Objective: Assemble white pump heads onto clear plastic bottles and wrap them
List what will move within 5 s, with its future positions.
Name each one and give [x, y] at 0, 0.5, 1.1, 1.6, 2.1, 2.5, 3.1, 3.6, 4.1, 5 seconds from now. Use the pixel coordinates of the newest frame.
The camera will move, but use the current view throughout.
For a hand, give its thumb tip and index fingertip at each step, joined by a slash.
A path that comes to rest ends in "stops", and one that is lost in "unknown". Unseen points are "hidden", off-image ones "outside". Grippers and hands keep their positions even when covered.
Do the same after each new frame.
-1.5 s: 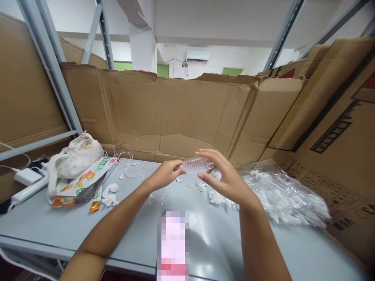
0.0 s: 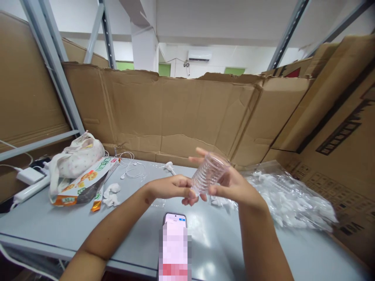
clear plastic bottle: [208, 174] [203, 158] [200, 152] [208, 147] [218, 146] [209, 158] [206, 161] [204, 163] [204, 164] [206, 166]
white pump head with stem: [170, 167] [170, 167] [170, 167] [170, 167] [178, 161] [188, 159] [181, 160] [181, 160] [180, 162] [183, 164]
left hand: [201, 197]/[196, 203] [192, 171]/[189, 178] [193, 168]/[192, 179] [189, 173]/[186, 170] [178, 171]/[180, 169] [181, 162]/[188, 161] [182, 163]/[185, 160] [184, 164]/[187, 162] [182, 164]/[187, 163] [184, 166]/[190, 167]
right hand: [204, 188]/[198, 153] [191, 168]/[192, 158] [196, 164]/[193, 156] [199, 157]/[205, 149] [213, 155]/[219, 141] [217, 164]/[208, 149] [211, 166]/[205, 152] [207, 171]/[203, 158] [206, 171]/[202, 159] [209, 167]/[203, 163]

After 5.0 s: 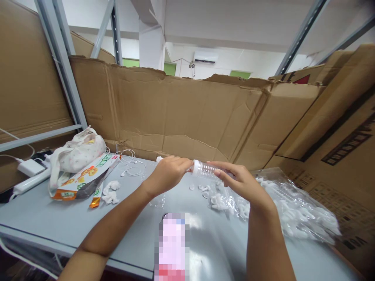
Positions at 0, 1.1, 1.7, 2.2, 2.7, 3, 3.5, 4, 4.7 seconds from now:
clear plastic bottle: [209, 169] [206, 165] [168, 127] [162, 137] [156, 138] [169, 151] [168, 162] [162, 182] [162, 190]
white pump head with stem: [191, 167] [186, 163] [175, 160] [179, 165] [179, 161] [190, 162] [186, 177] [175, 183] [170, 182]
left hand: [187, 167]/[192, 169] [183, 164]/[188, 164] [179, 149]/[175, 146] [180, 153]/[178, 152] [178, 148]/[176, 147] [193, 158]/[201, 167] [188, 172]/[195, 184] [148, 208]/[156, 203] [151, 207]/[154, 200]
right hand: [212, 170]/[205, 165] [210, 167]/[209, 157] [189, 184]/[184, 169] [188, 178]/[184, 171] [192, 177]/[186, 164] [200, 169]/[190, 157] [190, 185]/[185, 176] [175, 188]/[169, 182] [170, 179]/[170, 187]

